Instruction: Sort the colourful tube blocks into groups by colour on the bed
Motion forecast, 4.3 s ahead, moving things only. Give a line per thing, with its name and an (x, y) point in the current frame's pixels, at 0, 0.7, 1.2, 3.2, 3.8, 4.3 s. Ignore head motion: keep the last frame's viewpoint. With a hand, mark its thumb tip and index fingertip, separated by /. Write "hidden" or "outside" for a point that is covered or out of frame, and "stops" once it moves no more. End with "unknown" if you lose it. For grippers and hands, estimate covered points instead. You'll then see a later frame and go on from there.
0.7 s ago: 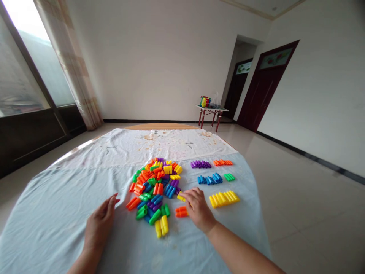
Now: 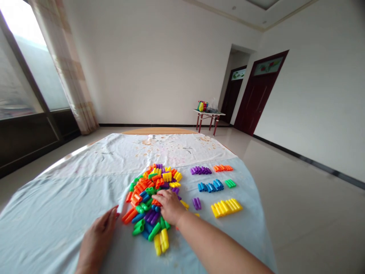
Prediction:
green tube block: (154, 231) (154, 231) (154, 231) (238, 180) stops
right hand: (161, 207)/(151, 198) (154, 215)/(146, 213) (169, 215)/(157, 215) (238, 182)/(236, 177) (237, 182)/(234, 179) (217, 191)/(211, 186)

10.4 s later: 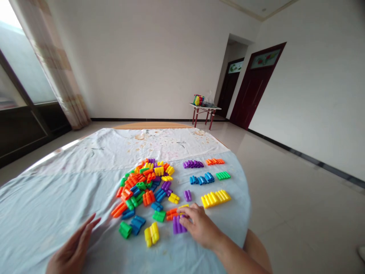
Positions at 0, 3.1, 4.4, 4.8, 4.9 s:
purple tube block: (182, 225) (200, 163) (192, 163) (198, 164) (198, 164)
purple tube block: (176, 225) (197, 164) (189, 170) stops
right hand: (182, 219)/(177, 213) (203, 165)/(199, 161) (194, 169)/(192, 167) (199, 170)/(200, 164) (198, 169)/(200, 164)

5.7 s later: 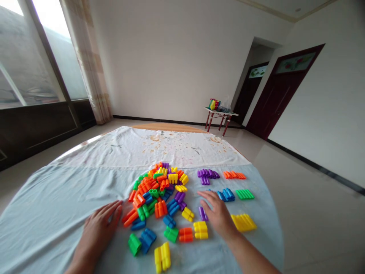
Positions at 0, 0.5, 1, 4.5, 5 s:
right hand: (203, 199)/(197, 192) (196, 236)/(185, 227) (190, 237)/(179, 228) (235, 218)/(224, 206) (211, 253)/(196, 240)

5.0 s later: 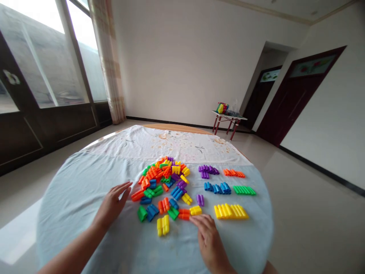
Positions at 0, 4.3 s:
long orange tube block: (138, 196) (130, 191)
left hand: (131, 191)/(133, 186) (140, 197)/(141, 194)
right hand: (202, 229)/(190, 215) (241, 187)/(239, 185)

